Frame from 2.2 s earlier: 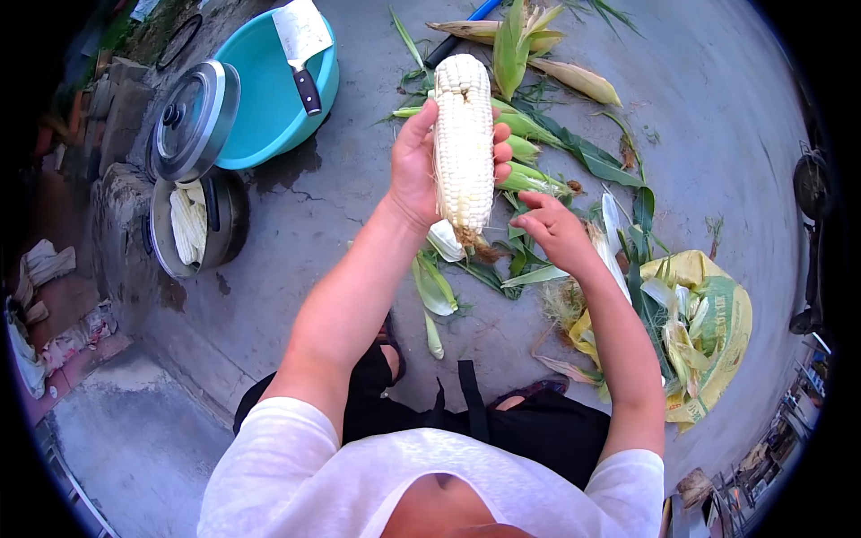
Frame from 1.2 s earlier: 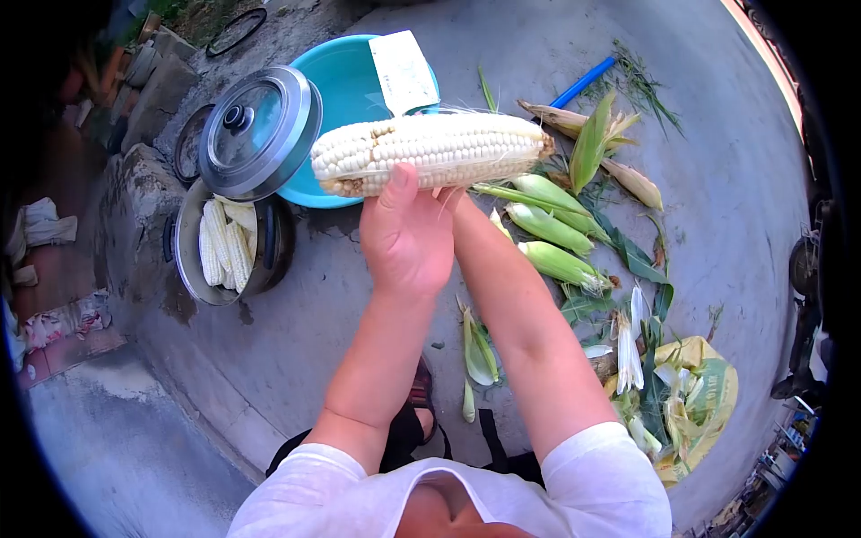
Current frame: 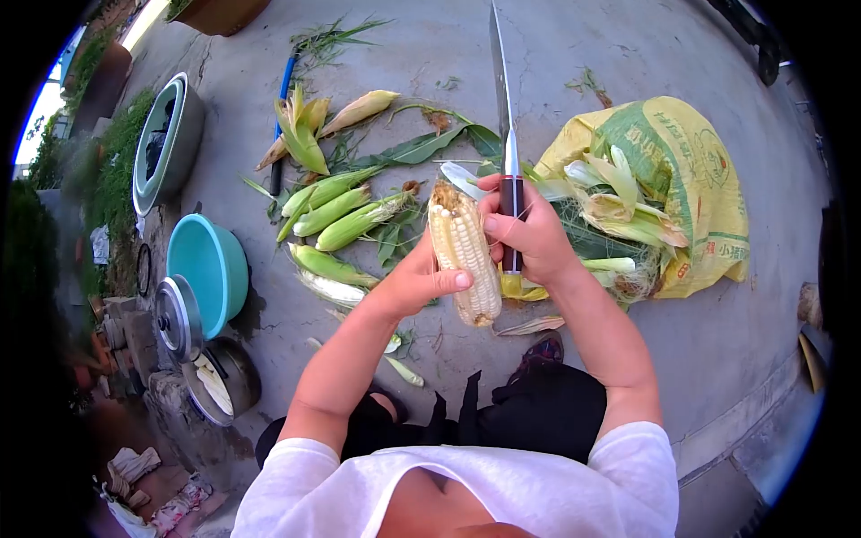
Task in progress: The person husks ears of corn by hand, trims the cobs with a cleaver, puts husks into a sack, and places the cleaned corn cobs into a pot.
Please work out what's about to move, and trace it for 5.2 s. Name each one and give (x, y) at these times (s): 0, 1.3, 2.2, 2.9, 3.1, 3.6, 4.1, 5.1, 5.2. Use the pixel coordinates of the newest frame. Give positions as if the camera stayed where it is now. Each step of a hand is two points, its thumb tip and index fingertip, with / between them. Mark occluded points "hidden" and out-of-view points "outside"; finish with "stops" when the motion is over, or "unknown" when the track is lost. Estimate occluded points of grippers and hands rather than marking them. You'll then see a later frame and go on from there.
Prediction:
husked white corn cob: (464, 256) (556, 281) (554, 306) (550, 305) (554, 287) (579, 272) (571, 289) (501, 274) (477, 273)
cleaver with dark handle: (506, 114) (536, 262) (526, 284) (532, 278) (547, 235) (636, 207) (664, 208) (486, 205) (471, 205)
corn cob stem end: (445, 198) (565, 235) (567, 261) (568, 265) (572, 251) (536, 204) stops
left hand: (467, 278)/(485, 216) (561, 280)/(568, 257) (568, 289)/(574, 281) (568, 283)/(569, 272) (573, 299)/(575, 265) (587, 295)/(586, 256) (564, 312)/(576, 271) (515, 290)/(516, 246) (488, 281)/(487, 241)
right hand: (491, 220)/(487, 186) (608, 329)/(613, 288) (596, 329)/(603, 295) (592, 323)/(599, 290) (592, 312)/(600, 279) (618, 285)/(620, 272) (618, 291)/(625, 281) (532, 302)/(539, 250) (519, 309)/(522, 259)

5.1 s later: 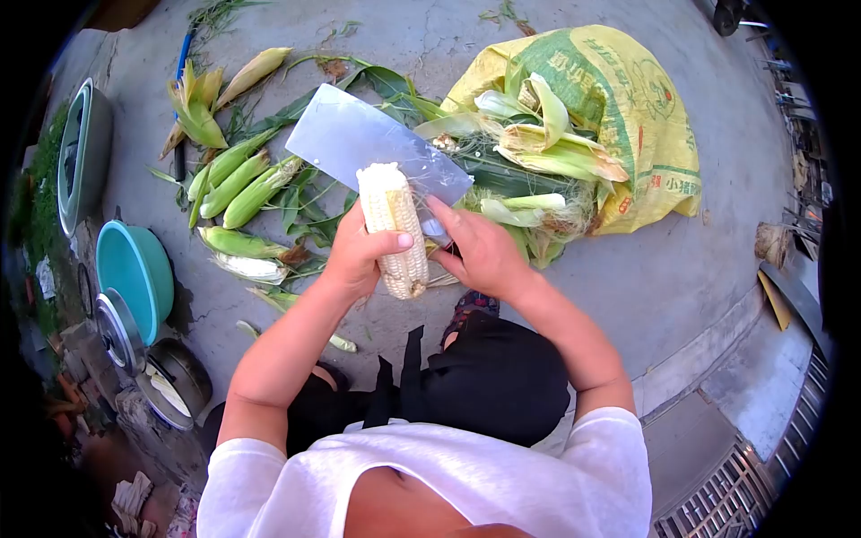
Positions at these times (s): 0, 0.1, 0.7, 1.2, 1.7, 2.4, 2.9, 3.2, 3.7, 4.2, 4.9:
husked white corn cob: (393, 229) (367, 230) (240, 248) (186, 277) (149, 301) (143, 320) (109, 285) (117, 248) stops
cleaver with dark handle: (377, 151) (359, 152) (227, 191) (196, 188) (146, 224) (119, 243) (117, 236) (120, 232) (119, 233) stops
left hand: (408, 246)/(411, 194) (377, 240)/(377, 192) (243, 251)/(244, 208) (184, 268)/(191, 243) (146, 288)/(150, 273) (137, 311)/(143, 300) (108, 262)/(106, 268) (116, 226)/(111, 240) (117, 229)/(112, 245) (117, 225)/(110, 243) (113, 230)/(110, 256)
right hand: (441, 254)/(439, 195) (427, 264)/(420, 207) (333, 263)/(324, 232) (256, 241)/(256, 217) (193, 265)/(196, 242) (144, 267)/(145, 236) (139, 268)/(144, 238) (147, 268)/(149, 234) (150, 273)/(149, 237) (141, 275)/(148, 238) (142, 275)/(148, 239)

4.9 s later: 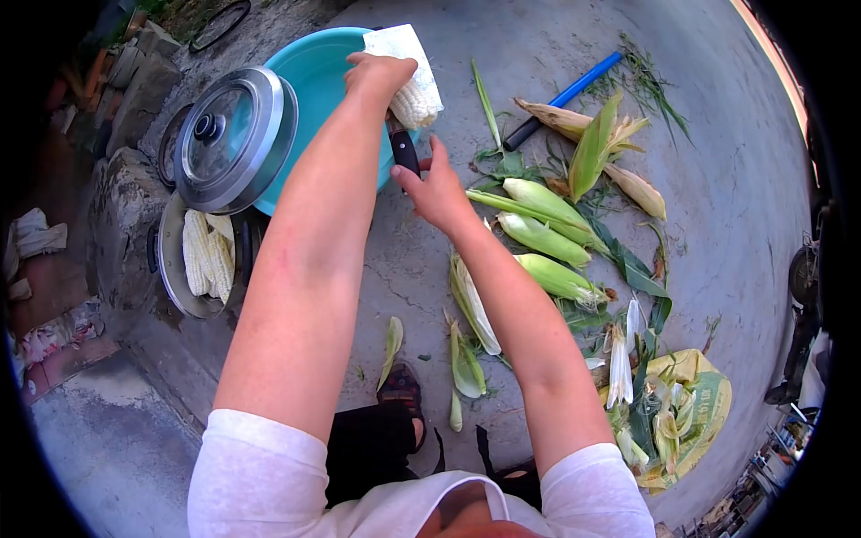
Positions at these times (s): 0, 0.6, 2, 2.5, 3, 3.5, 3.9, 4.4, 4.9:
yellow woven sack: (683, 414) (683, 414) (684, 429) (686, 430) (700, 451) (702, 464) (698, 460) (699, 461) (713, 491)
pile of green corn husks: (661, 422) (661, 422) (661, 424) (659, 423) (662, 420) (671, 434) (664, 473) stops
left hand: (411, 67)/(352, 69) (403, 45)/(338, 39) (630, 458)/(647, 450) (630, 452)/(646, 446) (637, 448)/(655, 438) (657, 458)/(671, 443) (631, 375)/(639, 339) (599, 399)/(604, 395) (677, 465)/(683, 457)
right hand: (395, 171)/(435, 143) (430, 206)/(471, 159) (662, 437)/(669, 437) (674, 439)/(670, 442) (687, 463)/(683, 460) (708, 497)/(713, 477) (712, 502)/(718, 483) (711, 502)/(718, 481) (703, 520)/(708, 491)

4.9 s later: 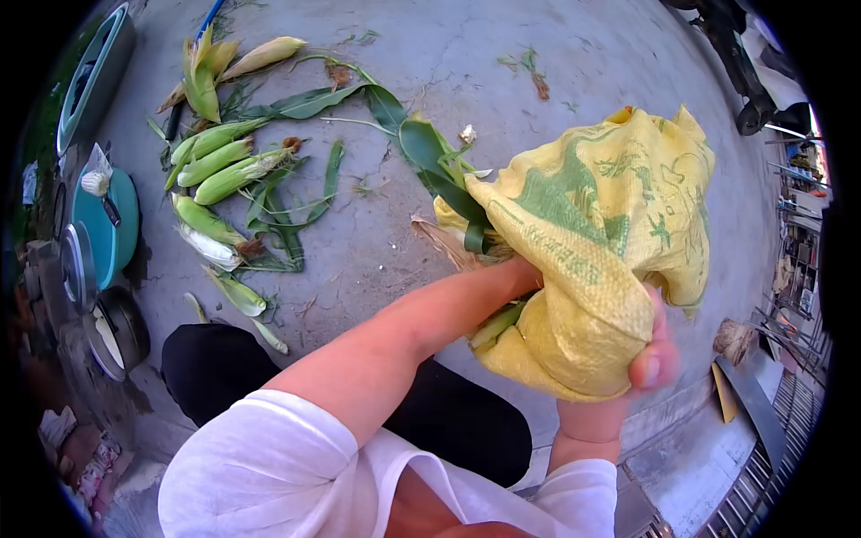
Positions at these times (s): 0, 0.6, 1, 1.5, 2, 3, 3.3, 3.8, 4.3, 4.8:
yellow woven sack: (592, 242) (599, 230) (594, 229) (585, 222) (580, 216) (605, 215) (637, 190) (681, 156) (569, 163) (511, 150)
bunch of white corn husks: hidden (477, 230) (477, 230) (477, 230) (477, 230) (515, 168) (762, 122) hidden (444, 25) (338, 39)
pile of green corn husks: (527, 271) (527, 271) (527, 271) (527, 271) (527, 271) (593, 246) (775, 153) hidden (555, 115) (453, 134)
corn cob stem end: (468, 134) (468, 134) (458, 143) (449, 150) hidden hidden hidden hidden hidden hidden
left hand: (587, 246)/(592, 228) (402, 165)/(410, 156) (465, 133)/(469, 127) (428, 138)/(432, 130) (419, 148)/(420, 144) (488, 209)/(492, 179) (734, 109)/(716, 76) unknown
right hand: (654, 341)/(598, 253) (727, 298)/(696, 233) (717, 279)/(684, 208) (719, 256)/(687, 196) (714, 244)/(686, 190) (780, 246)/(768, 222) (819, 251)/(808, 228) unknown

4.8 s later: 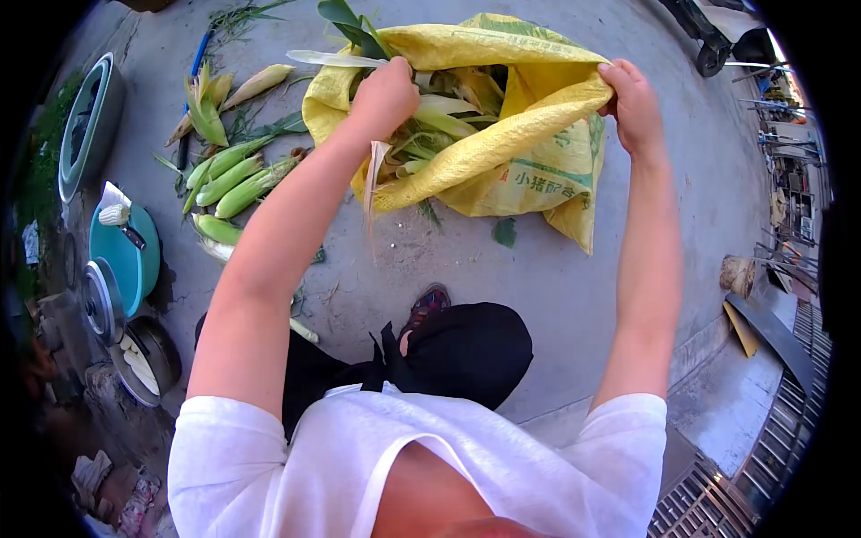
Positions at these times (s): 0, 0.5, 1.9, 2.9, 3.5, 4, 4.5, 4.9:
husked white corn cob: (114, 214) (114, 214) (114, 214) (107, 255) (256, 127) (336, 124) (270, 145) (257, 156)
cleaver with dark handle: (117, 210) (117, 210) (117, 210) (220, 114) (492, 116) (433, 64) outside (419, 8)
yellow woven sack: (484, 128) (460, 122) (448, 112) stops
bunch of white corn husks: (336, 59) (440, 126) hidden hidden hidden hidden hidden hidden
pile of green corn husks: (433, 118) (385, 110) (377, 123) stops
left hand: (417, 92)/(402, 75) (420, 161)/(421, 152) (108, 227)/(98, 210) (100, 261)/(115, 230) (240, 118)/(283, 109) (318, 110)/(357, 112) (244, 143)/(301, 122) (228, 153)/(281, 130)
right hand: (602, 69)/(604, 83) (523, 60)/(535, 77) (146, 242)/(150, 214) (266, 157)/(272, 146) (494, 195)/(498, 178) (437, 176)/(437, 166) (398, 161)/(408, 145) (360, 174)/(371, 134)

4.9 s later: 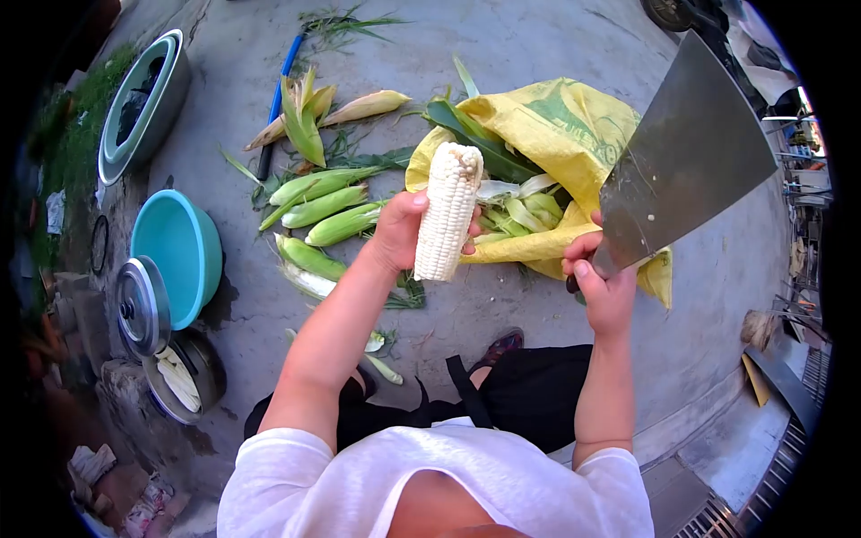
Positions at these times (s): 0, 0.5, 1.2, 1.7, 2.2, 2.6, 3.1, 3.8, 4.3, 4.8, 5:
husked white corn cob: (448, 210) (434, 273) (471, 217) (499, 222) (502, 224) (500, 223) (493, 209) (501, 206) (491, 205) (475, 236) (470, 234)
cleaver with dark handle: (679, 159) (462, 201) (428, 309) (465, 290) (465, 288) (464, 298) (446, 308) (443, 286) (443, 253) (470, 164) (447, 198)
left hand: (417, 198)/(474, 187) (421, 189)/(462, 184) (456, 250)/(493, 195) (498, 256)/(516, 206) (512, 251)/(520, 211) (510, 255)/(519, 209) (483, 239)/(514, 209) (504, 232)/(506, 205) (497, 234)/(490, 203) (490, 225)/(484, 201) (480, 218)/(482, 209)
right hand: (579, 264)/(590, 229) (531, 274)/(555, 227) (503, 323)/(530, 270) (519, 310)/(524, 264) (513, 315)/(528, 262) (515, 316)/(531, 266) (509, 323)/(532, 272) (520, 308)/(537, 256) (519, 279)/(536, 267) (507, 259)/(521, 245) (506, 248)/(519, 240)

